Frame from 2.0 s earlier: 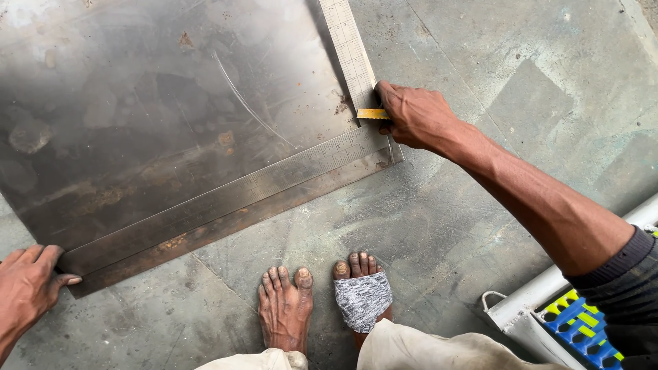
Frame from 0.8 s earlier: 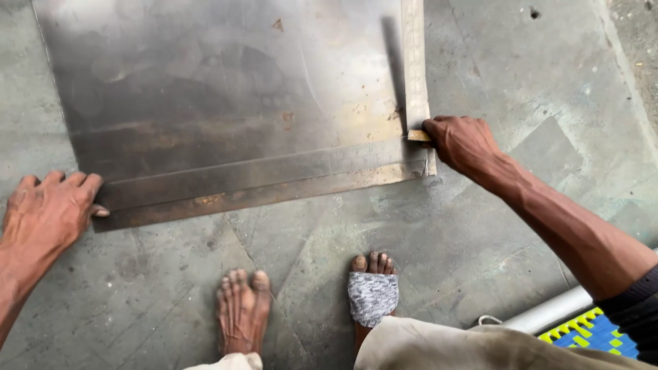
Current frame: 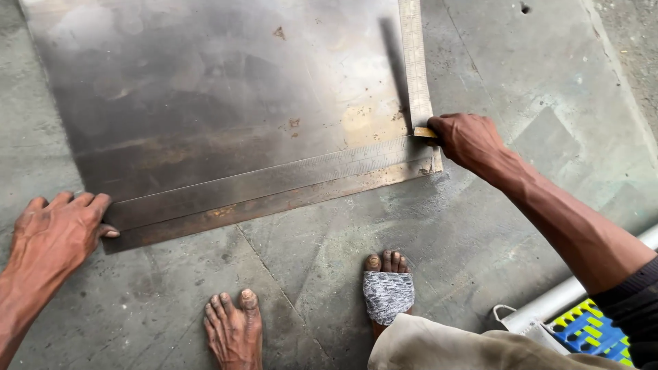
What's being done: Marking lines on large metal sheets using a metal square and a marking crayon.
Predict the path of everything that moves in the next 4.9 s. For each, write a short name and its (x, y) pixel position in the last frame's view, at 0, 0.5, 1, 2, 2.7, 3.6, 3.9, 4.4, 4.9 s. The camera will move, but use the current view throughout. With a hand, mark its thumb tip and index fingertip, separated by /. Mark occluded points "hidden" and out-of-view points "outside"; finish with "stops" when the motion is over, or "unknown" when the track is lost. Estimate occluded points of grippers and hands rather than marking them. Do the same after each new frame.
L-shaped metal square: (308, 172) (301, 167) (296, 172) (281, 175) (260, 174) (253, 169) (258, 169) (250, 168) (252, 163)
yellow marking crayon: (426, 133) (420, 130) (403, 136) (283, 194) (195, 218) (192, 212) (194, 209) (184, 214) (185, 205)
left hand: (97, 229)/(91, 213) (111, 228)/(100, 211) unknown
right hand: (433, 131)/(438, 134) (428, 130)/(431, 127) (415, 125)/(425, 133) (275, 212)/(261, 196) (183, 224)/(194, 211) (188, 216)/(191, 203) (182, 218)/(196, 210) (180, 212)/(180, 197) (174, 225)/(183, 213)

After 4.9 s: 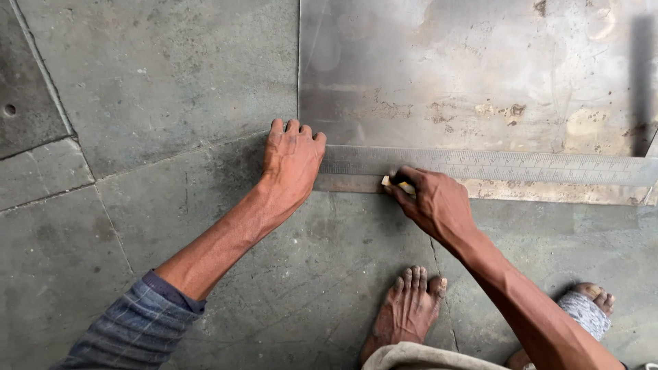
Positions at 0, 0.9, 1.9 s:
L-shaped metal square: (509, 166) (499, 172) (551, 203)
yellow marking crayon: (400, 185) (379, 290) outside
left hand: (300, 167)/(303, 154) (301, 164)/(306, 150) (408, 224)/(393, 185)
right hand: (387, 202)/(392, 192) (377, 259)/(384, 248) outside

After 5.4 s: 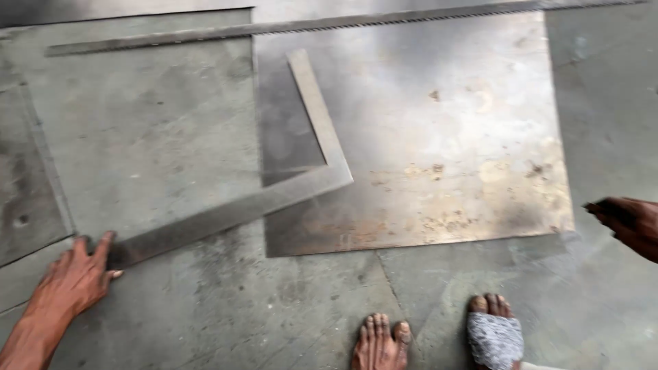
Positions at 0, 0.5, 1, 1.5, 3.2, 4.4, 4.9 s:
L-shaped metal square: (247, 209) (271, 173) (271, 173) (271, 173) (264, 228) (487, 40) (482, 46)
yellow marking crayon: hidden (577, 201) (592, 207) (555, 288) hidden (551, 95) (612, 87)
long toothed saw blade: (350, 22) (350, 22) (350, 22) (350, 22) (614, 46) outside outside
large metal sheet: (391, 62) (391, 62) outside (352, 51) (305, 63) stops
left hand: (121, 263)/(110, 228) (348, 248)/(367, 228) (343, 255)/(350, 247) (324, 307)/(325, 278) (220, 249)/(211, 232) (368, 98)/(384, 67) (379, 97)/(389, 65)

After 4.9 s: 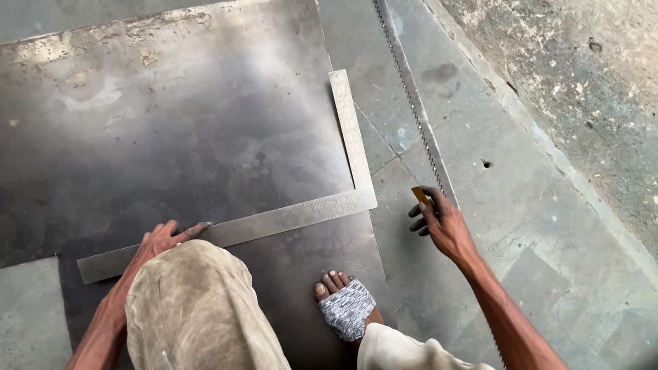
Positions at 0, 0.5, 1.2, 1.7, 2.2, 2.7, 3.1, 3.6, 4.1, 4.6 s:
L-shaped metal square: (262, 224) (266, 227) (265, 223) (266, 222) (266, 220) (265, 225) (268, 225) (250, 227) stops
yellow marking crayon: (423, 197) (413, 198) (413, 222) (378, 220) (377, 253) (376, 221) (380, 279) (354, 170) (375, 220) (371, 223)
left hand: (202, 265)/(209, 223) (202, 258)/(209, 222) (200, 254)/(202, 224) (203, 255)/(205, 223) (200, 254)/(203, 224) (201, 258)/(207, 225) (204, 249)/(209, 217) (181, 262)/(186, 228) stops
right hand: (419, 204)/(416, 190) (404, 199)/(401, 185) (403, 228)/(403, 217) (373, 227)/(373, 215) (370, 247)/(374, 241) (372, 228)/(371, 217) (380, 265)/(380, 255) (349, 186)/(355, 168) (373, 222)/(369, 210) (365, 229)/(369, 215)

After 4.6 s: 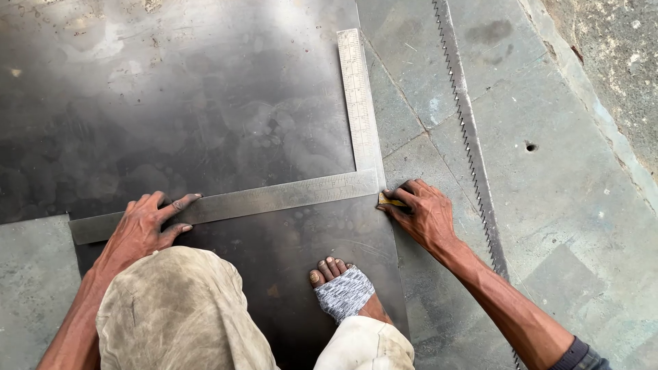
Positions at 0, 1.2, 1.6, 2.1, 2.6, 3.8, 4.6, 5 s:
L-shaped metal square: (259, 200) (261, 200) (263, 200) (250, 205) (272, 197) (239, 203) (210, 209) (212, 206)
yellow marking crayon: (392, 202) (375, 164) (378, 166) (381, 173) (378, 166) (375, 175) (157, 247) (152, 242)
left hand: (190, 232)/(195, 198) (190, 230)/(187, 194) (99, 237)/(88, 215) (86, 241)/(83, 224) unknown
right hand: (385, 209)/(390, 194) (374, 183)/(391, 161) (376, 185)/(393, 159) (374, 183)/(393, 158) (369, 155)/(386, 131) (376, 183)/(386, 160) (147, 255)/(157, 239) (143, 247)/(153, 234)

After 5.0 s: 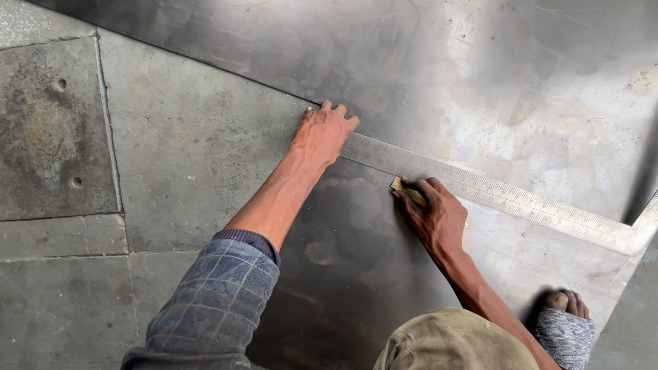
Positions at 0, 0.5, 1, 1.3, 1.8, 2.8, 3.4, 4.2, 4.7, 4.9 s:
L-shaped metal square: (488, 192) (492, 197) (492, 196) (489, 199) (489, 196) (490, 196) (493, 191) (489, 192) (596, 312) outside
yellow marking crayon: (409, 192) (402, 212) (413, 191) (386, 243) (411, 194) (404, 186) (406, 188) outside outside outside
left hand: (327, 142)/(345, 130) (331, 145)/(349, 130) (332, 146)/(350, 132) (331, 148)/(350, 131) (331, 147)/(349, 132) (332, 150)/(350, 133) (335, 144)/(352, 128) (346, 172)/(354, 136) outside/(490, 354) outside
right hand: (401, 193)/(409, 184) (393, 230)/(396, 218) (401, 195)/(407, 189) (387, 248)/(391, 235) (400, 195)/(408, 186) (391, 199)/(397, 194) (397, 190)/(405, 181) outside outside outside

